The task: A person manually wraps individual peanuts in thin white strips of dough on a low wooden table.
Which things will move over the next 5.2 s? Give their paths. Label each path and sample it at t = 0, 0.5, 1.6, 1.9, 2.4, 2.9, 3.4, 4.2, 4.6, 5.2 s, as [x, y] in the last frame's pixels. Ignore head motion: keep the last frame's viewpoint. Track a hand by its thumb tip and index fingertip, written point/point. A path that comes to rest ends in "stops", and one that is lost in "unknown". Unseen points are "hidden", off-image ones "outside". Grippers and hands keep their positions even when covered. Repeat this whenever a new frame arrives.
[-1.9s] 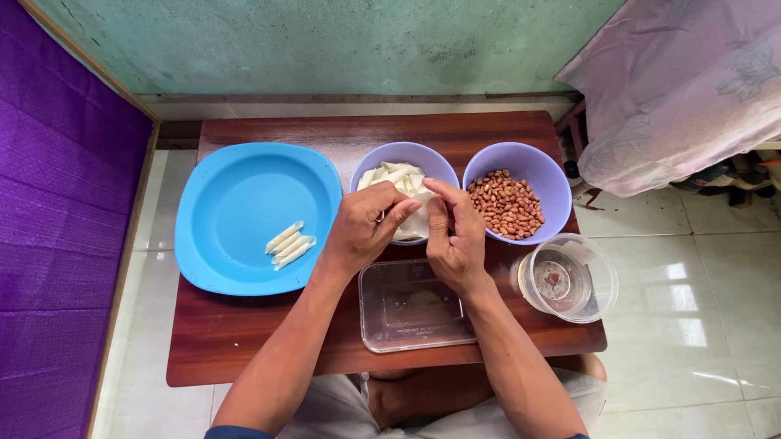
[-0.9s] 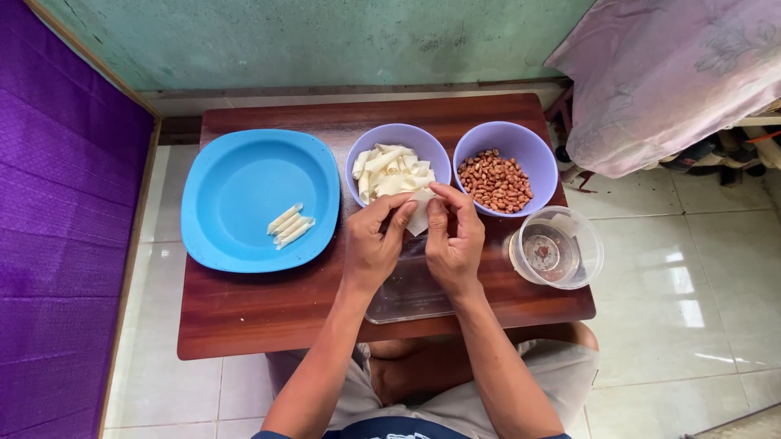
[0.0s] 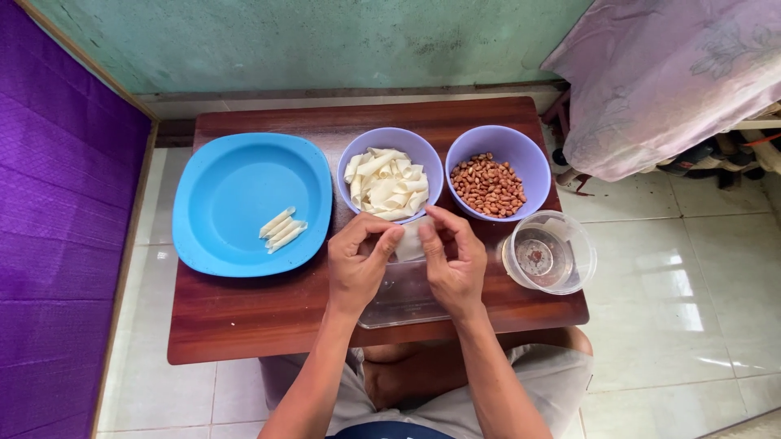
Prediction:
thin white dough wrapper: [411, 239] [411, 249] [409, 269] [410, 269] [411, 273] [415, 272] [406, 271] [393, 258] [406, 266] [406, 270]
left hand: [401, 229]/[404, 230] [397, 234]/[391, 205] [407, 244]/[412, 249] [406, 246]/[411, 253] [407, 246]/[409, 253] [406, 260]/[411, 252] [412, 282]/[395, 245] [399, 275]/[402, 254] [402, 272]/[400, 249] [393, 269]/[402, 265]
right hand: [419, 228]/[424, 207] [420, 244]/[423, 223] [415, 256]/[423, 234] [417, 255]/[424, 235] [418, 258]/[426, 237] [423, 258]/[429, 239] [419, 258]/[421, 240] [405, 272]/[401, 262] [414, 269]/[409, 259] [420, 265]/[412, 269]

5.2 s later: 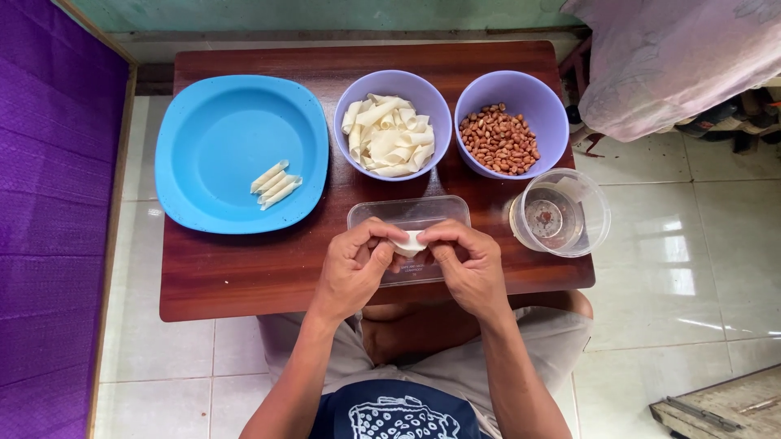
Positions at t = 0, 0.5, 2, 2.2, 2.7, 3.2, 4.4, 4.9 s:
left hand: [396, 241]/[406, 237] [405, 241]/[403, 219] [412, 247]/[414, 215] [412, 247]/[417, 234] [400, 239]/[397, 223] [417, 245]/[403, 208] [404, 245]/[406, 243] [401, 247]/[398, 231]
right hand: [426, 237]/[417, 241] [429, 231]/[424, 215] [428, 229]/[429, 225] [431, 238]/[434, 224] [427, 250]/[420, 233] [428, 259]/[421, 257] [434, 246]/[438, 227] [427, 249]/[429, 239]

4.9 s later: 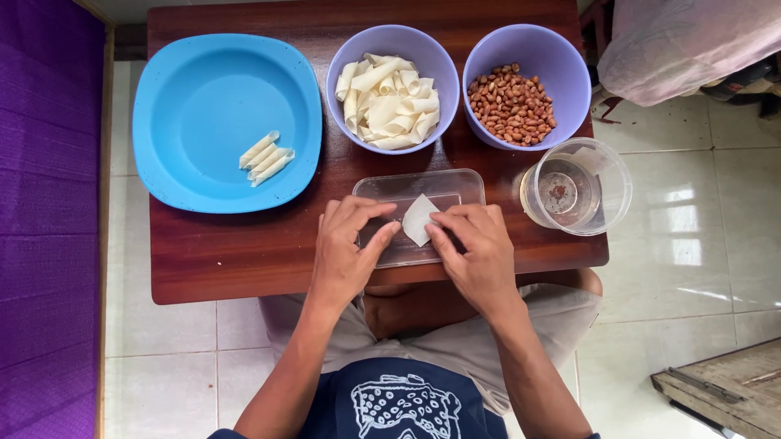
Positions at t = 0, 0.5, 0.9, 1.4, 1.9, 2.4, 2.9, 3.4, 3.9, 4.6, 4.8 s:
reddish-brown peanut: hidden hidden hidden hidden hidden hidden hidden [488, 138] [483, 172] [423, 240] [424, 238]
left hand: [400, 224]/[397, 207] [409, 230]/[405, 213] [458, 167]/[465, 141] [467, 148]/[476, 141] [469, 150]/[478, 140] [471, 149]/[480, 139] [472, 150]/[479, 141] [472, 150]/[481, 142] [476, 184]/[482, 167] [410, 247]/[419, 234] [400, 244]/[411, 238]
right hand: [428, 225]/[431, 215] [426, 222]/[421, 215] [508, 140]/[505, 113] [498, 132]/[487, 111] [520, 137]/[516, 128] [514, 141]/[505, 135] [509, 144]/[504, 144] [499, 141]/[499, 143] [485, 186]/[481, 181] [429, 245]/[422, 242] [430, 242]/[427, 239]

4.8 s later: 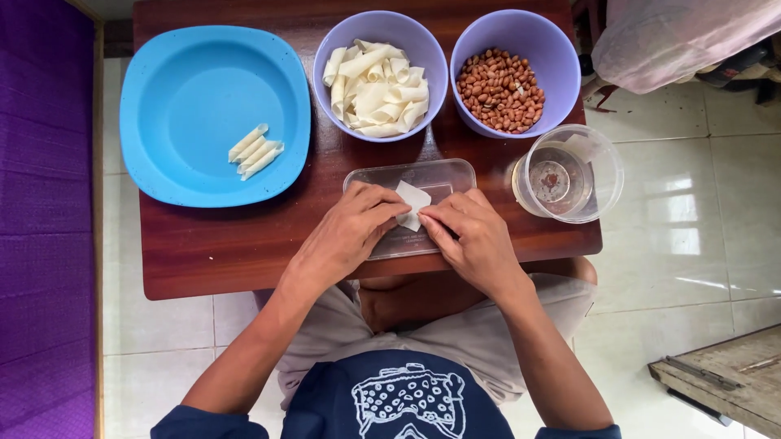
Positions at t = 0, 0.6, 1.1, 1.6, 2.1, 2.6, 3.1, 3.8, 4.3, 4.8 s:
left hand: [393, 219]/[403, 213] [399, 228]/[408, 215] [407, 223]/[414, 207] [412, 220]/[410, 219] [410, 218]/[409, 222] [408, 219]/[411, 215] [408, 216]/[406, 215] [406, 214]/[404, 215] stops

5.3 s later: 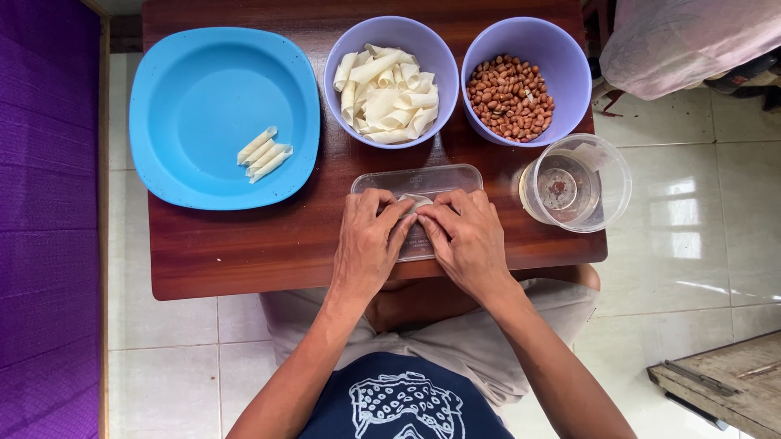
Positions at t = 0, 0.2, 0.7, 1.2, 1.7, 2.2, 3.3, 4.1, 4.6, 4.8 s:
thin white dough wrapper: [415, 204] [416, 201] [414, 200] [416, 206] [415, 206] [416, 206] [407, 204] [406, 206] [407, 218] [403, 220]
left hand: [414, 215]/[413, 205] [413, 214]/[414, 205] [413, 217]/[414, 204] [415, 214]/[411, 215] [414, 211]/[407, 216] [417, 214]/[412, 211] [417, 222]/[399, 176] [413, 220]/[407, 214] [421, 232]/[406, 211] [421, 235]/[406, 206]
right hand: [419, 214]/[420, 216] [421, 216]/[418, 217] [420, 210]/[417, 209] [419, 212]/[422, 212] [419, 208]/[423, 211] [423, 206]/[420, 205] [419, 206]/[416, 207] [419, 219]/[410, 218] [425, 231]/[401, 226] [423, 239]/[398, 228]

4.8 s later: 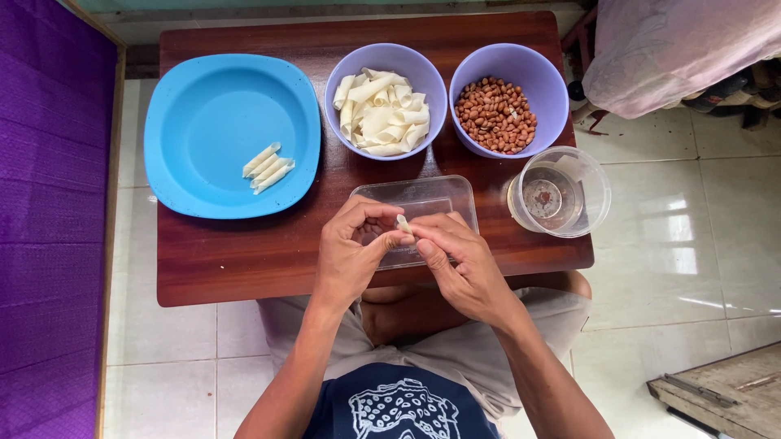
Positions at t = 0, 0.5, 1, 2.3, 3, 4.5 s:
thin white dough wrapper: [403, 224] [410, 229] [410, 232] [415, 235] [429, 224] [424, 210]
left hand: [420, 239]/[405, 212] [424, 246]/[413, 220] [427, 244]/[415, 230] [431, 250]/[430, 235] [383, 204]/[404, 212] [417, 225]/[418, 214]
right hand: [421, 241]/[398, 232] [418, 233]/[393, 254] [426, 221]/[401, 248] [420, 240]/[409, 256] [432, 222]/[420, 235] [429, 218]/[421, 218]

